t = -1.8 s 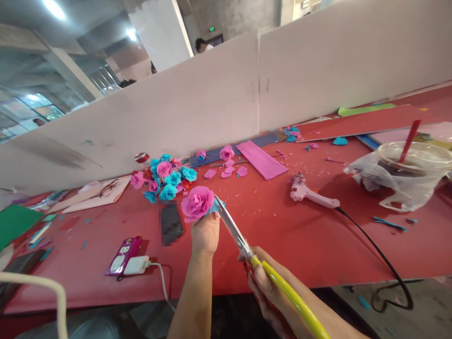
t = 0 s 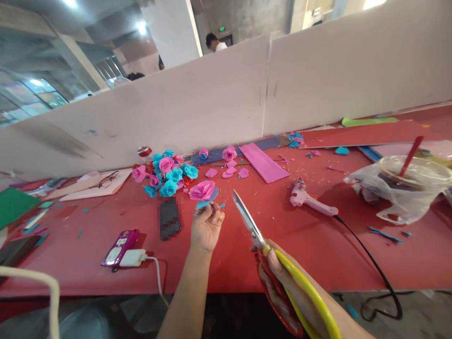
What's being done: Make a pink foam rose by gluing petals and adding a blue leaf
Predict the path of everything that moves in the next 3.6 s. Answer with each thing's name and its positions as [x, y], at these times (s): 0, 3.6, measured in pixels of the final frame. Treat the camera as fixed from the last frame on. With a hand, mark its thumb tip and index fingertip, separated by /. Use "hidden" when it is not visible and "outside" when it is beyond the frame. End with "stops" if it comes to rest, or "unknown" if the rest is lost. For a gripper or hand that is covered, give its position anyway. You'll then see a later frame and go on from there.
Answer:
pink foam rose with blue leaf: [203, 192] [188, 200]
left hand: [212, 204]/[210, 207] [199, 207]/[193, 208]

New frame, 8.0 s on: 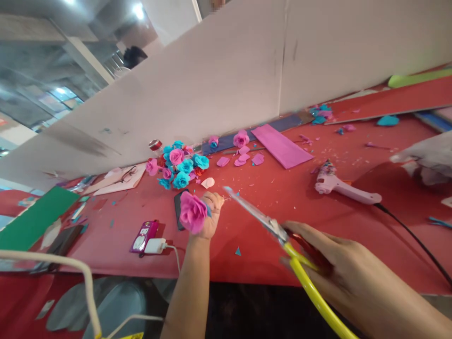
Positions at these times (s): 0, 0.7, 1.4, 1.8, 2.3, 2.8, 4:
pink foam rose with blue leaf: hidden [223, 162] [230, 163] [240, 165] [243, 168] [244, 170] [244, 174]
scissors with yellow and red handles: [286, 241] [248, 174] stops
right hand: [291, 255]/[281, 229] [241, 179]/[238, 172] [240, 182]/[234, 181] [258, 165]/[250, 161] [251, 167]/[247, 165] [250, 169]/[248, 169] [249, 171]/[246, 175]

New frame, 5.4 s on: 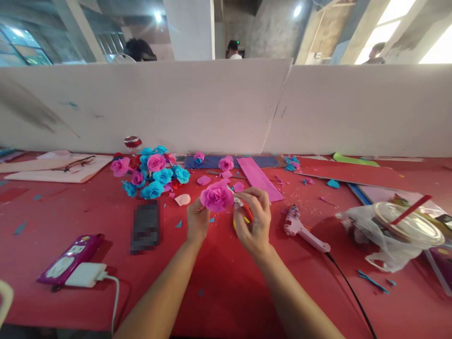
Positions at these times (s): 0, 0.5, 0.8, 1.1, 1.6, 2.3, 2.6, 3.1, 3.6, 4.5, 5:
pink foam rose with blue leaf: [217, 197] [219, 197] [220, 198] [218, 198] [205, 190] [196, 186] [206, 187] [210, 195] [205, 196] [212, 197] [216, 199]
left hand: [216, 201]/[216, 202] [219, 201]/[222, 197] [222, 202]/[224, 200] [220, 203]/[220, 206] [208, 199]/[207, 203] [207, 196]/[206, 192] [214, 199]/[214, 195] [205, 201]/[206, 208] [199, 202]/[200, 209] unknown
right hand: [239, 206]/[233, 196] [228, 213]/[223, 200] [229, 213]/[226, 199] [232, 213]/[229, 208] [234, 200]/[236, 215] [224, 208]/[220, 209] [220, 212]/[215, 212] [224, 212]/[218, 210] [224, 208]/[220, 205] [225, 210]/[223, 213] [222, 211]/[220, 210]

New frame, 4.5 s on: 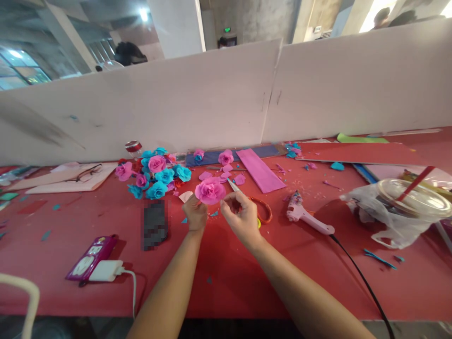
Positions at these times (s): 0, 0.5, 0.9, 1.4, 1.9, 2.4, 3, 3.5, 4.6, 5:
pink foam rose with blue leaf: [212, 192] [216, 192] [219, 192] [205, 191] [213, 190] [225, 194] [211, 189] [201, 187] [201, 175] [206, 174]
right hand: [224, 202]/[223, 205] [222, 203]/[220, 202] [222, 204]/[218, 202] [215, 218]/[209, 217] [229, 200]/[223, 192] [232, 206]/[229, 210] [218, 204]/[218, 207] [216, 207]/[214, 209] [220, 207]/[220, 208] [222, 208]/[222, 209]

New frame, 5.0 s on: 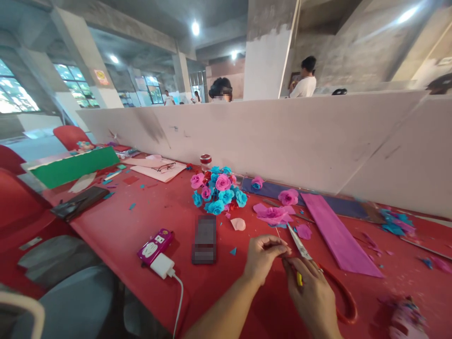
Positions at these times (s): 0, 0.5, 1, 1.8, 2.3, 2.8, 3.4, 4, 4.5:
pink foam rose with blue leaf: [275, 217] [272, 216] [259, 211] [259, 214] [271, 222] [268, 232] [286, 228] [265, 167] [247, 163]
left hand: [288, 247]/[288, 245] [289, 247]/[287, 245] [280, 238]/[277, 237] [281, 242]/[276, 240] [277, 241]/[276, 244] [261, 232]/[263, 238] [274, 232]/[282, 236] [263, 223]/[266, 221] [259, 218]/[259, 222]
right hand: [287, 266]/[284, 265] [285, 265]/[282, 269] [282, 266]/[281, 261] [285, 268]/[282, 273] [285, 264]/[279, 262] [290, 260]/[285, 256] [285, 238]/[279, 234] [255, 176]/[255, 178] [242, 170]/[240, 172]

